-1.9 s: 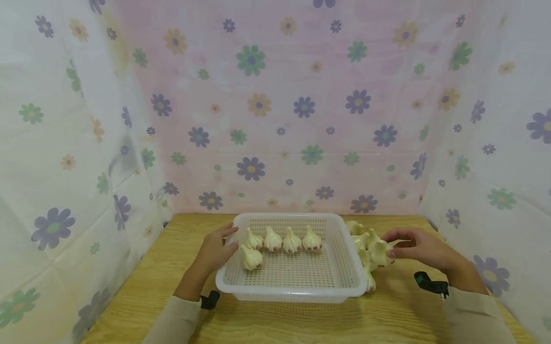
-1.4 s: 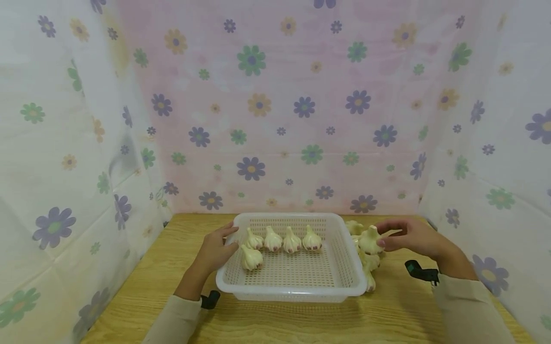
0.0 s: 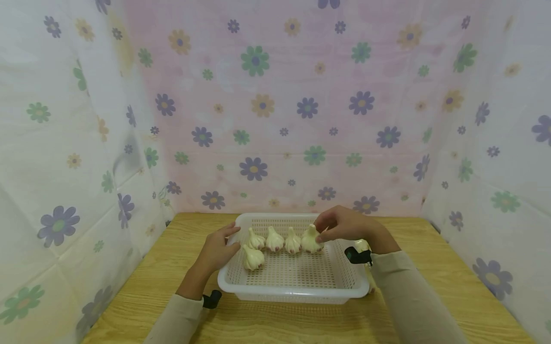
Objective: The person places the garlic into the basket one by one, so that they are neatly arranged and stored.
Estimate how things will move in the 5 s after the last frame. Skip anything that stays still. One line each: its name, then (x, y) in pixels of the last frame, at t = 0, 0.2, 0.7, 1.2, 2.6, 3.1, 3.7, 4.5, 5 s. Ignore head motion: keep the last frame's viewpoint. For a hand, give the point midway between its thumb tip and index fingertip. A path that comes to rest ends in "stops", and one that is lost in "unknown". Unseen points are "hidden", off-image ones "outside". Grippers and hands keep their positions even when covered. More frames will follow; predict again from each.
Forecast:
white garlic bulb: (312, 241) (308, 243) (300, 245) (295, 249) (291, 263) (280, 260) (278, 270) (275, 263) (275, 261)
right hand: (320, 235) (316, 236) (309, 240) (304, 246) (297, 258) (287, 256) (281, 261) stops

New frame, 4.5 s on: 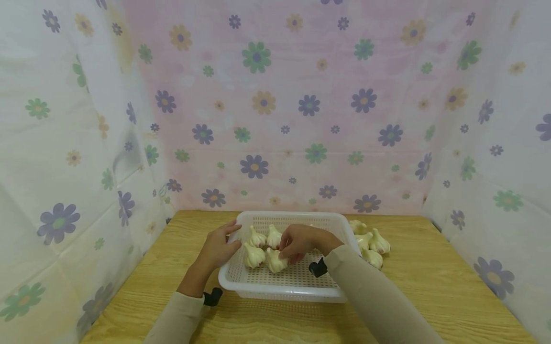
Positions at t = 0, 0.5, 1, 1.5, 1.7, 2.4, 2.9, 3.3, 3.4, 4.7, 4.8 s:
right hand: (285, 257) (284, 257) (286, 261) (287, 257) (292, 250) (325, 234) (350, 235) (375, 235) (378, 235) (390, 242) (390, 243)

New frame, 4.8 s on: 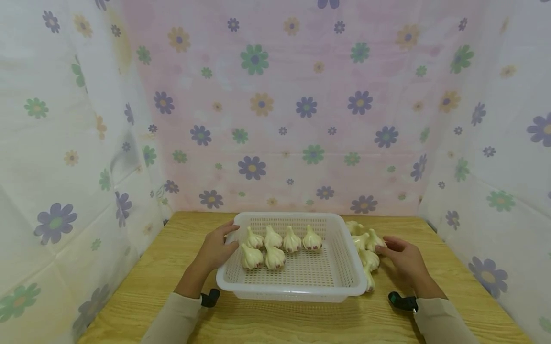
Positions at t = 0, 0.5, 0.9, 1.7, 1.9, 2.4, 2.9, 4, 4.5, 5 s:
white garlic bulb: (375, 244) (376, 243) (378, 243) (381, 233) (382, 232) (376, 218) (358, 210) (311, 228) (303, 242) (300, 254)
right hand: (386, 243) (387, 244) (388, 243) (393, 234) (395, 230) (387, 219) (366, 211) (319, 226) (308, 241) (313, 255)

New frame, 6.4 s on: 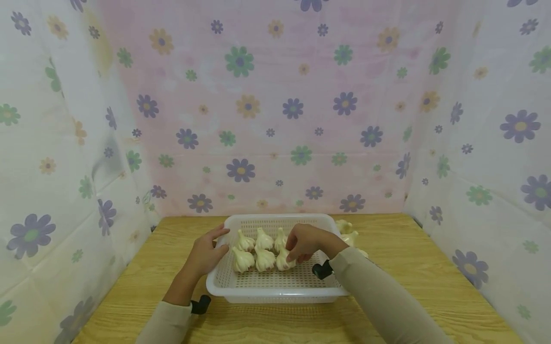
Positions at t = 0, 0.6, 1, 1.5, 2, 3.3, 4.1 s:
right hand: (291, 258) (296, 252) (307, 242) (322, 234) (347, 230) (368, 246) (366, 266)

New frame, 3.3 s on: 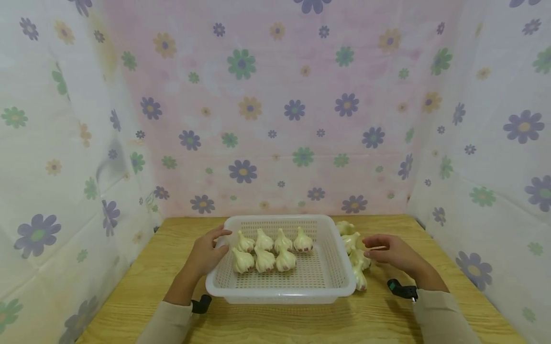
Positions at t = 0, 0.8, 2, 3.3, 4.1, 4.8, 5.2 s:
white garlic bulb: (360, 280) (360, 278) (366, 274) (370, 258) (353, 238) (328, 231) (315, 236)
right hand: (370, 247) (369, 267) (378, 274) (382, 257) (361, 236) (335, 228) (325, 237)

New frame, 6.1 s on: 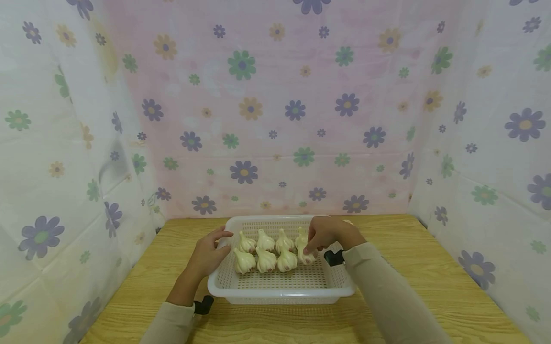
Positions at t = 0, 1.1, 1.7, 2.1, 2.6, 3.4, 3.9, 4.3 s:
right hand: (315, 254) (315, 258) (315, 255) (316, 253) (315, 251) (322, 237) (340, 227) (352, 231)

